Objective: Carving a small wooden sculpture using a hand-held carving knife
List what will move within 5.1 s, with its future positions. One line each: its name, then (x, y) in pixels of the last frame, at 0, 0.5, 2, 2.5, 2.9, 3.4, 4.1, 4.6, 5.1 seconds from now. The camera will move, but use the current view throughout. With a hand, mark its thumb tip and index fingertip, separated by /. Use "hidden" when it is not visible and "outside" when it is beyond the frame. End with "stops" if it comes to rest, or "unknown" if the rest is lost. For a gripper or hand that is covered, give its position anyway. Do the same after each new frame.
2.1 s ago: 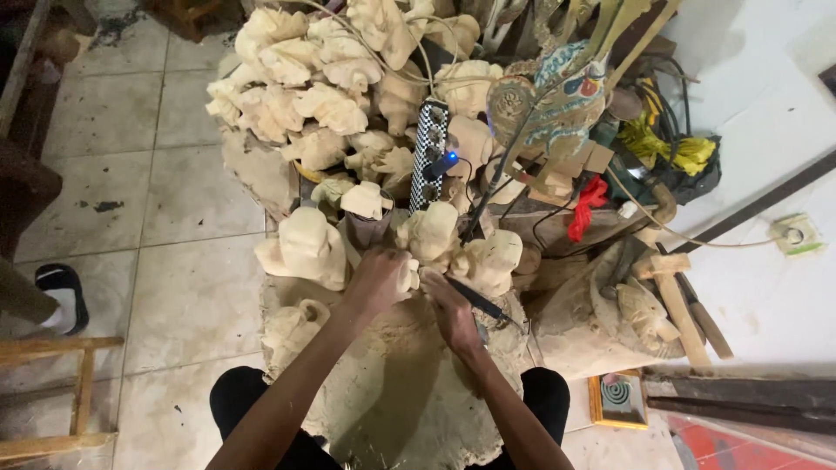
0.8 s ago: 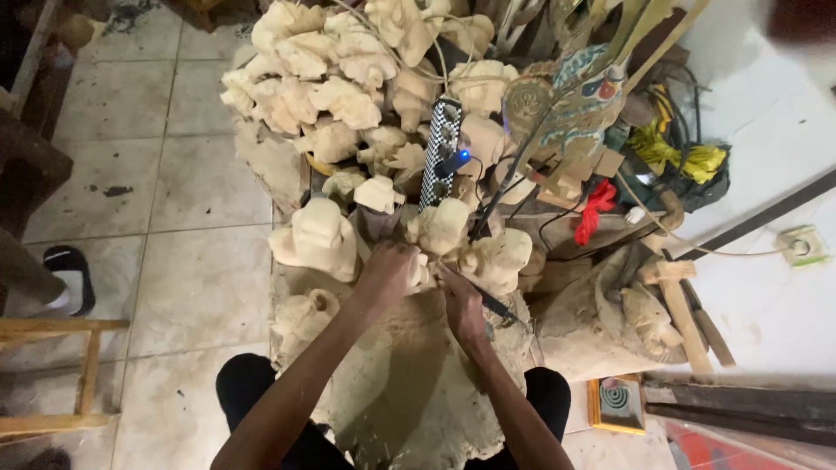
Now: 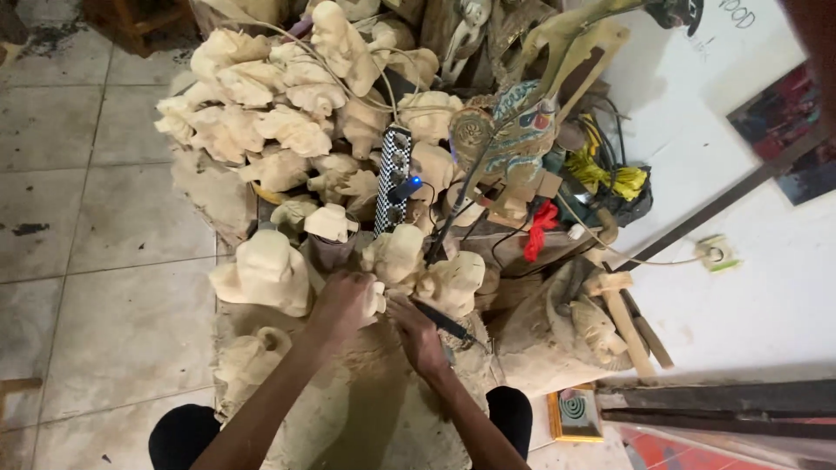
left hand: (370, 311)/(368, 293) (373, 319)/(369, 288) (389, 322)/(374, 273) (386, 321)/(369, 275) (386, 318)/(371, 276) (385, 315)/(368, 274) (383, 323)/(367, 278) (386, 329)/(364, 270) (372, 334)/(354, 278)
right hand: (391, 318)/(383, 309) (383, 322)/(381, 313) (379, 303)/(369, 290) (383, 306)/(380, 290) (378, 317)/(375, 301) (378, 317)/(376, 303) (388, 316)/(384, 302) (393, 302)/(388, 288) (408, 298)/(396, 289)

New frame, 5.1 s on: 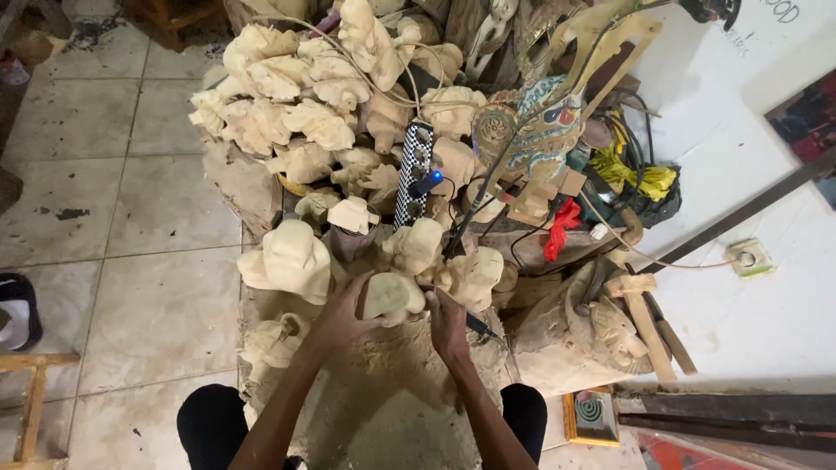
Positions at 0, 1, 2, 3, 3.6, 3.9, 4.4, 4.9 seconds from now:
small pale wooden head carving: (392, 298) (399, 283) (393, 283) (391, 283) (388, 284) (395, 287) (396, 281) (401, 280)
left hand: (392, 322)/(376, 267) (410, 306)/(370, 250) (403, 296)/(375, 237) (406, 308)/(386, 262) (404, 302)/(376, 252) (403, 309)/(381, 249) (408, 299)/(381, 242) (414, 296)/(381, 239)
right hand: (428, 288)/(417, 280) (392, 299)/(384, 286) (413, 286)/(408, 270) (410, 284)/(409, 268) (396, 287)/(396, 274) (403, 288)/(400, 275) (404, 284)/(399, 273) (395, 297)/(384, 279)

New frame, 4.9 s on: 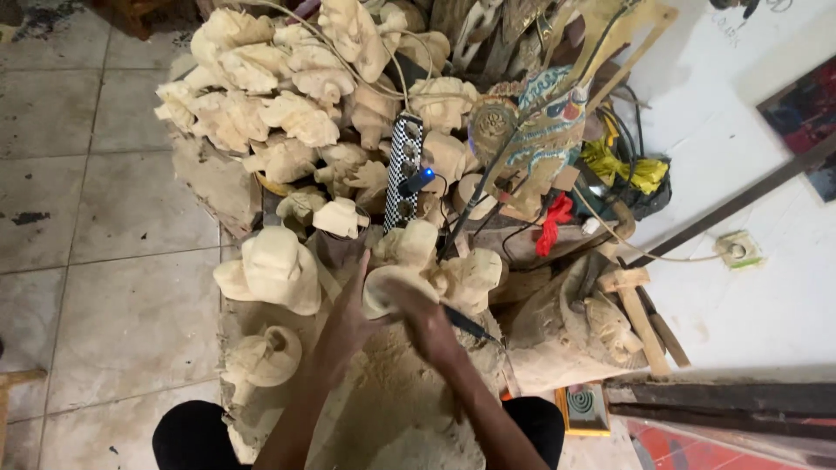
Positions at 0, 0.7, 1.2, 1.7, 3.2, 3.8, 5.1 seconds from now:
small grey piece of sandpaper: hidden hidden (398, 267) hidden (399, 277) (397, 267) (382, 293)
right hand: (389, 309)/(376, 289) (385, 304)/(378, 286) (395, 299)/(398, 266) (386, 307)/(375, 294) (400, 295)/(396, 280) (407, 277)/(400, 263) (386, 314)/(374, 295)

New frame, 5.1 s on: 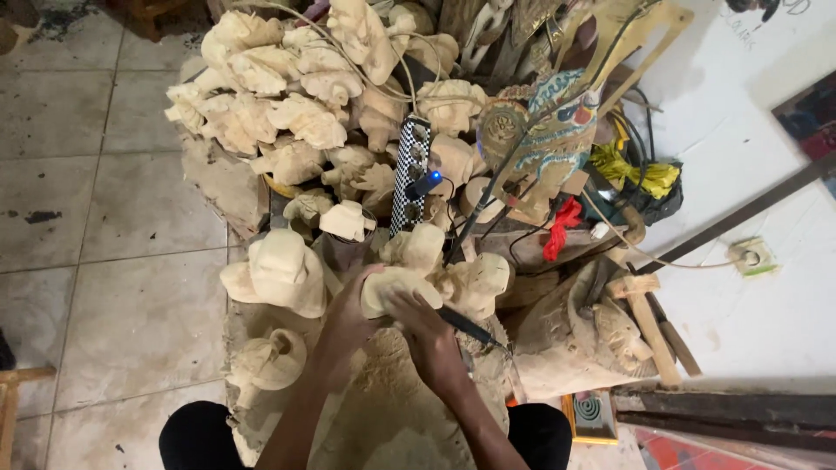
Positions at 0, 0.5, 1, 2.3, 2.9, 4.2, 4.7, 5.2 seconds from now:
small grey piece of sandpaper: (389, 299) (420, 284) (384, 299) (403, 293) (410, 295) (396, 294) stops
left hand: (401, 317)/(380, 265) (405, 320)/(381, 268) (399, 313)/(386, 269) (408, 316)/(385, 290) (404, 313)/(412, 305) (395, 310)/(400, 291) (387, 308)/(395, 297) (386, 311)/(401, 282)
right hand: (393, 320)/(381, 301) (422, 296)/(416, 284) (404, 312)/(389, 303) (375, 318)/(427, 276) (378, 337)/(418, 281) (389, 340)/(421, 287) (391, 332)/(427, 282) (381, 337)/(441, 280)

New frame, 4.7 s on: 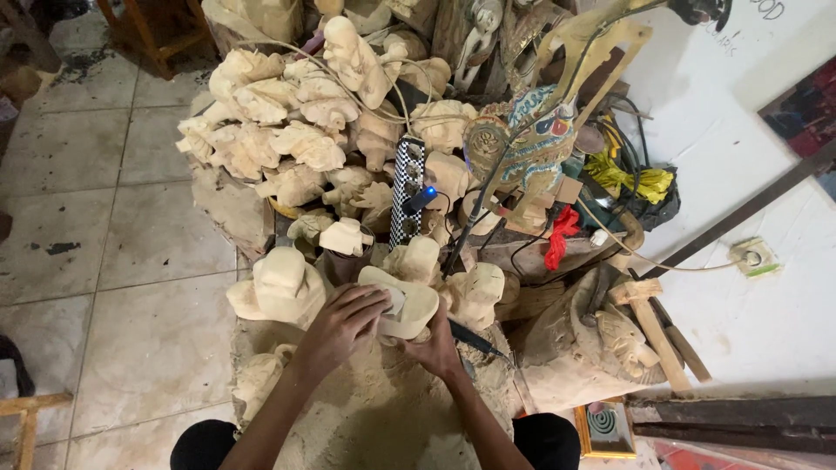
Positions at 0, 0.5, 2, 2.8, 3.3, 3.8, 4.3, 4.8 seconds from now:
small pale wooden head carving: (401, 304) (398, 302) (396, 307) (394, 301) (395, 302) (389, 312) (381, 320) (380, 321)
small grey piece of sandpaper: (391, 300) (392, 295) (390, 294) (394, 296) (380, 279) (381, 312) hidden hidden
left hand: (383, 316)/(390, 304) (384, 319)/(396, 290) (387, 310)/(396, 297) (386, 316)/(399, 303) (374, 294)/(380, 280) (377, 336)/(387, 311) (383, 339)/(394, 323) (382, 326)/(395, 315)
right hand: (390, 340)/(424, 290) (379, 345)/(437, 287) (386, 342)/(401, 309) (390, 334)/(409, 300) (396, 340)/(412, 298) (404, 339)/(401, 300) (398, 343)/(396, 314) (397, 341)/(405, 308)

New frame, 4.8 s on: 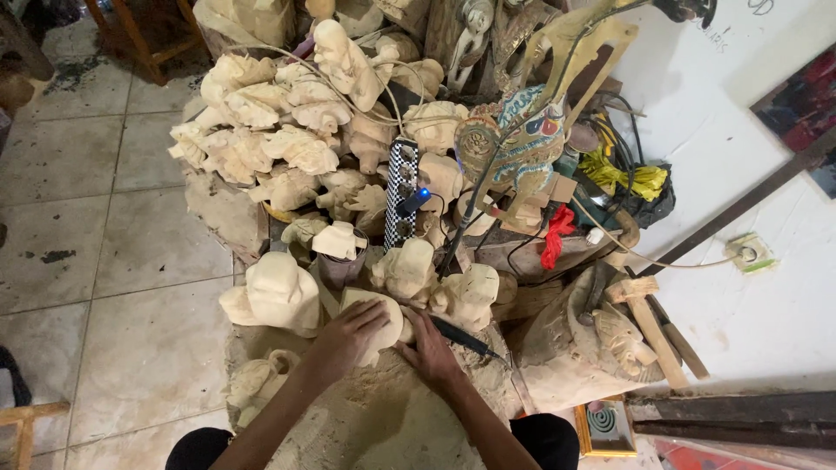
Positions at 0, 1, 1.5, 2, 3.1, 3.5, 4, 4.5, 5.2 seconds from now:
left hand: (376, 329)/(389, 317) (370, 322)/(384, 315) (379, 324)/(391, 317) (379, 318)/(392, 316) (371, 315)/(379, 304) (375, 319)/(384, 313) (375, 314)/(386, 307) (375, 323)/(385, 309) (382, 321)/(391, 316)

